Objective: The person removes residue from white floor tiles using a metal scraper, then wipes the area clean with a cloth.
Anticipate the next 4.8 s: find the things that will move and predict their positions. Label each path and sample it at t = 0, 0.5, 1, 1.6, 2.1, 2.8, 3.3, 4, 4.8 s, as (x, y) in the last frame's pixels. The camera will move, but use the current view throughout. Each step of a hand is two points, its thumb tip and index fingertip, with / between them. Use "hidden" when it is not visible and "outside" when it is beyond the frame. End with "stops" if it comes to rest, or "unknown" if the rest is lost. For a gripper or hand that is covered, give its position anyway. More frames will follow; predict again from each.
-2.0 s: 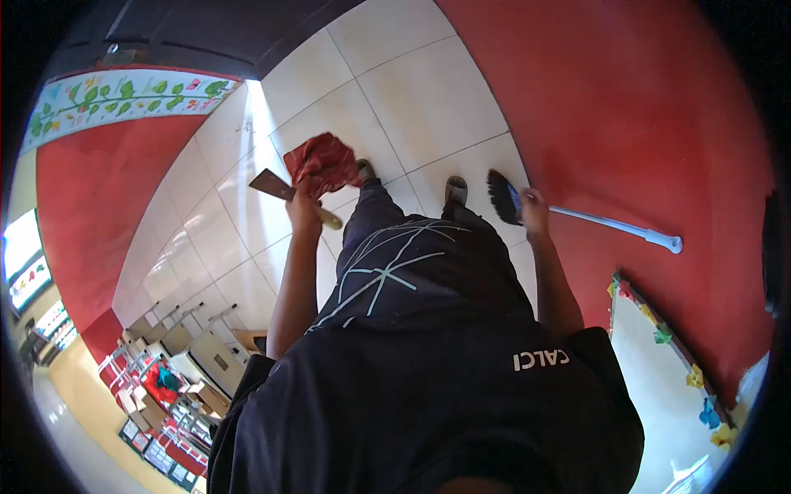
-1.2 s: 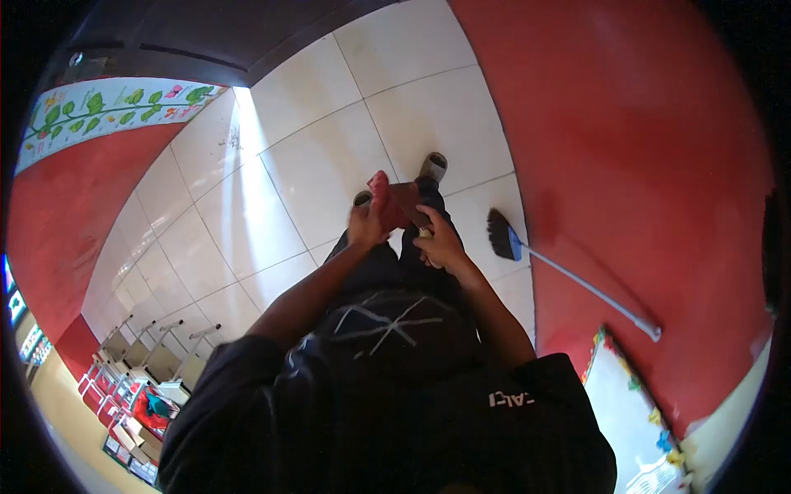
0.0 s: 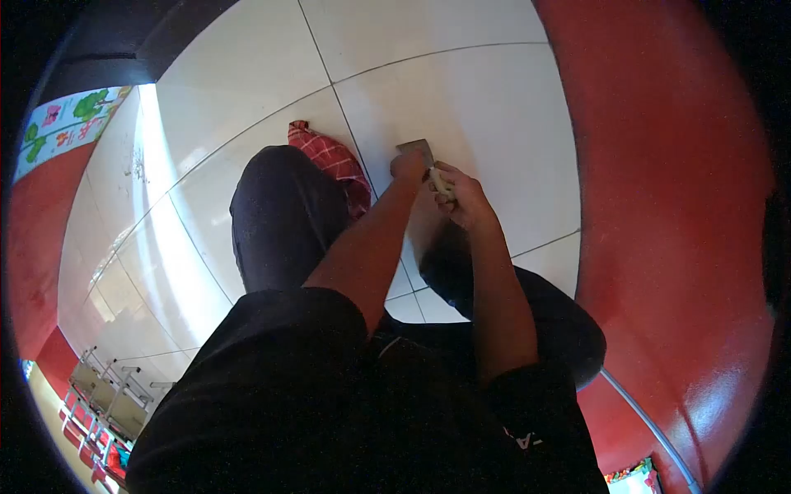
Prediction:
metal scraper with wooden handle: (429, 169) (426, 160) (429, 108) (424, 126) (451, 168) (457, 161) (487, 162) (481, 170) (488, 120)
left hand: (421, 166)/(417, 155) (421, 157)/(420, 153) (426, 113)/(421, 111) (419, 114)/(413, 121) (449, 147)/(442, 141) (457, 158)/(455, 149) (478, 165)/(473, 160) (478, 165)/(470, 166) (489, 106)/(480, 108)
right hand: (443, 171)/(437, 161) (428, 158)/(419, 159) (430, 110)/(423, 110) (420, 117)/(416, 118) (450, 165)/(445, 164) (451, 162)/(453, 161) (485, 173)/(478, 174) (485, 169)/(484, 167) (489, 115)/(486, 121)

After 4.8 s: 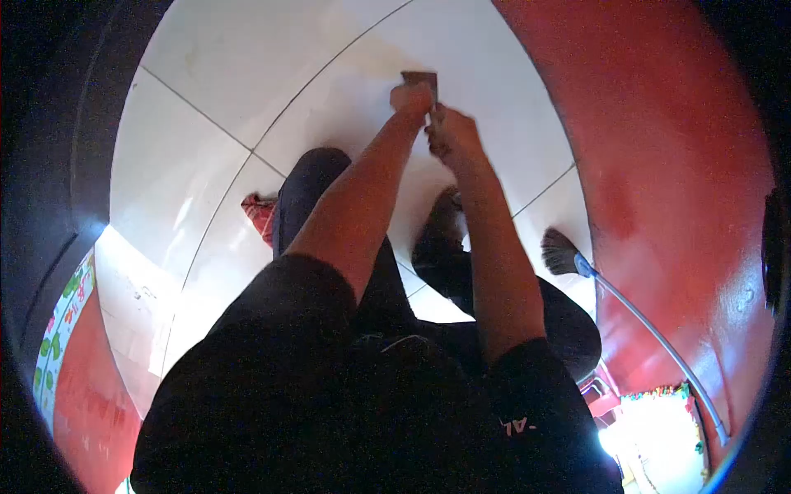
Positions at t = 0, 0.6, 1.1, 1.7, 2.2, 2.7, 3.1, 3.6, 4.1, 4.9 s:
metal scraper with wooden handle: (431, 103) (410, 166) (337, 145) (314, 154) (310, 136) (348, 123) (440, 85) (410, 193) (305, 169) (346, 217)
left hand: (427, 80)/(419, 84) (405, 143)/(400, 146) (335, 109)/(334, 112) (317, 134)/(315, 134) (330, 130)/(329, 133) (355, 105)/(350, 111) (243, 144)/(247, 138) (257, 228)/(216, 233) (248, 228)/(218, 230) (247, 229)/(217, 230)
right hand: (428, 106)/(428, 112) (403, 193)/(409, 178) (314, 162)/(323, 154) (293, 168)/(307, 161) (285, 162)/(303, 158) (326, 145)/(338, 142) (434, 108)/(446, 100) (418, 216)/(417, 179) (320, 191)/(323, 180) (367, 244)/(353, 218)

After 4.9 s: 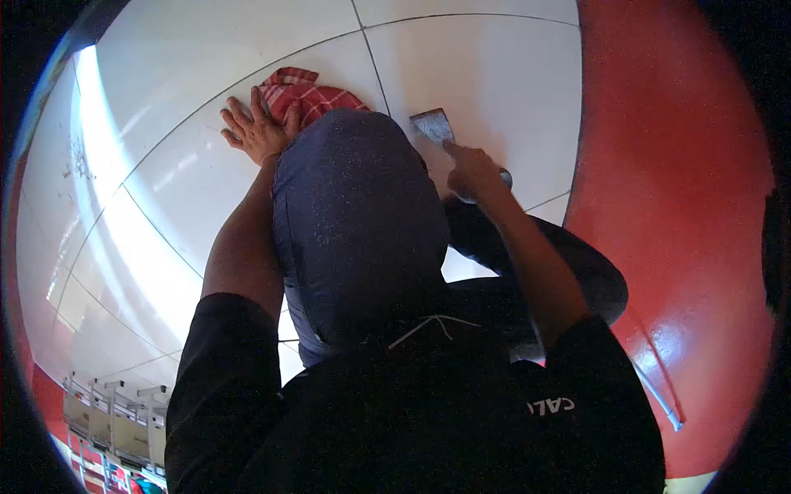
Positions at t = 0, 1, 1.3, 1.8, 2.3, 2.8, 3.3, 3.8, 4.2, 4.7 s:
metal scraper with wooden handle: (444, 140) (459, 182) (446, 218) (473, 188) (463, 217) (509, 186) (492, 223) (482, 203) (455, 130) (422, 41)
red checkered cloth: (307, 100) (307, 100) (307, 100) (307, 100) (307, 100) (322, 103) (337, 156) (246, 237) (282, 218) (268, 90)
right hand: (460, 173)/(447, 145) (454, 209)/(459, 183) (443, 246)/(446, 220) (466, 212)/(472, 191) (454, 239)/(463, 216) (508, 209)/(510, 190) (500, 242)/(496, 229) (488, 223)/(485, 214) (461, 149)/(462, 138) (429, 60)/(429, 46)

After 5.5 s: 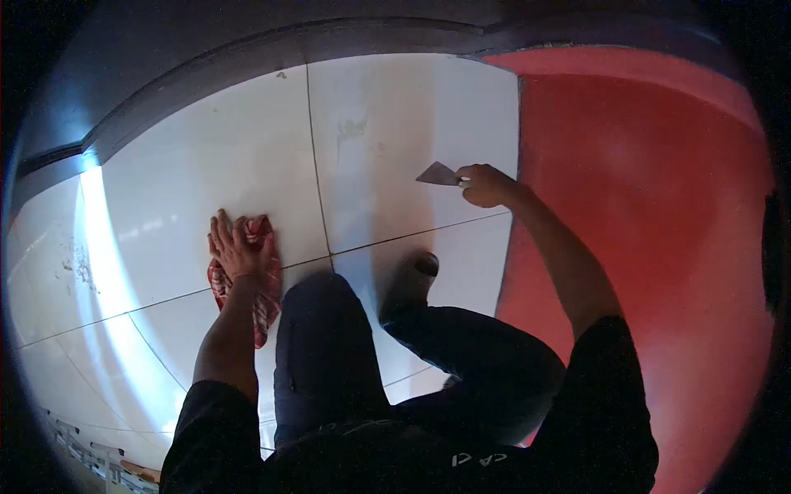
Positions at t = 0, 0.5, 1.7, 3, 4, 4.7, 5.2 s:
metal scraper with wooden handle: (452, 179) (503, 137) (492, 217) (497, 174) (514, 142) (519, 107) (496, 142)
left hand: (269, 233)/(242, 215) (261, 232)/(238, 214) (485, 199)/(478, 188) (484, 165)/(474, 166) (509, 139)/(500, 138) (505, 111)/(499, 108) (488, 129)/(483, 130)
right hand: (471, 190)/(458, 178) (534, 152)/(532, 153) (500, 222)/(491, 225) (513, 177)/(513, 184) (534, 162)/(530, 155) (539, 127)/(532, 119) (523, 151)/(518, 146)

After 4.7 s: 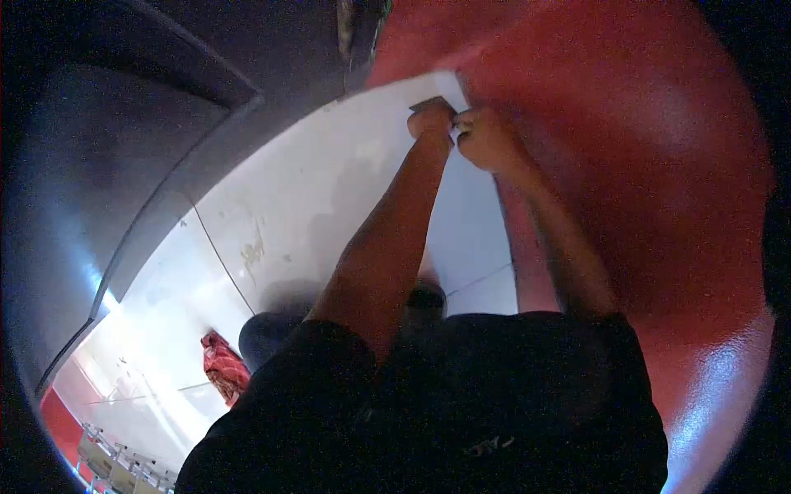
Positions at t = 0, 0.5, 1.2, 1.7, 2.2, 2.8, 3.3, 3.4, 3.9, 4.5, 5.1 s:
metal scraper with wooden handle: (450, 116) (426, 191) (399, 164) (361, 124) (366, 123) (392, 167) (382, 120) (383, 137) (386, 130) (391, 244) (371, 203)
left hand: (450, 125)/(443, 122) (425, 167)/(423, 169) (395, 154)/(396, 152) (374, 121)/(372, 125) (376, 112)/(375, 118) (383, 137)/(392, 142) (383, 114)/(383, 112) (372, 108)/(378, 108) (376, 111)/(384, 114) (367, 219)/(392, 221) (390, 193)/(384, 195)
right hand: (468, 147)/(458, 136) (447, 205)/(443, 195) (413, 192)/(414, 183) (373, 144)/(379, 135) (374, 137)/(382, 133) (403, 171)/(395, 179) (389, 123)/(380, 132) (385, 128)/(376, 139) (387, 128)/(381, 136) (419, 268)/(405, 245) (379, 236)/(385, 223)

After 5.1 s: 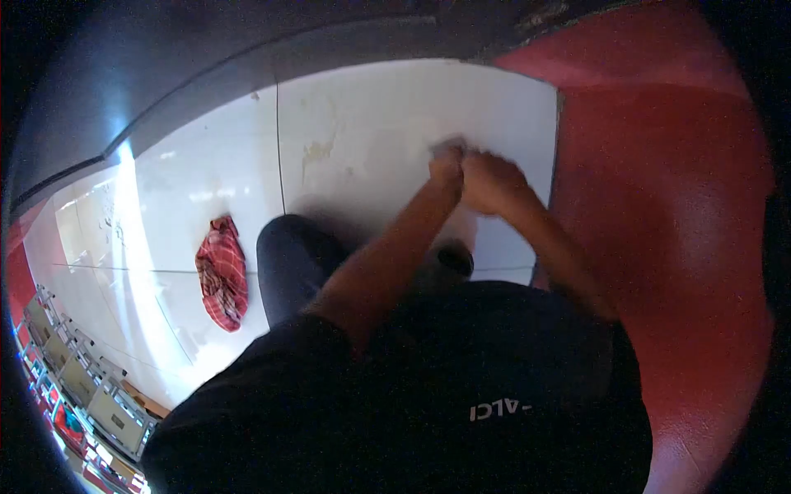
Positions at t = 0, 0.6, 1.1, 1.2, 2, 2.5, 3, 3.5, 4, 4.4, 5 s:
metal scraper with wooden handle: (459, 156) (440, 120) (433, 112) (430, 101) (445, 183) (443, 145) (445, 137) (493, 192) (473, 205) (454, 180) (437, 100)
left hand: (470, 157)/(460, 157) (453, 123)/(448, 127) (441, 113)/(437, 113) (440, 111)/(436, 110) (434, 166)/(432, 169) (425, 146)/(414, 147) (370, 124)/(367, 108) (258, 224)/(231, 217) stops
right hand: (470, 181)/(475, 174) (459, 150)/(460, 146) (448, 139)/(449, 126) (448, 133)/(449, 120) (435, 180)/(433, 193) (432, 144)/(427, 153) (436, 133)/(437, 118) (494, 215)/(486, 173) (490, 217)/(475, 189) (462, 191)/(455, 170) (444, 119)/(446, 114)

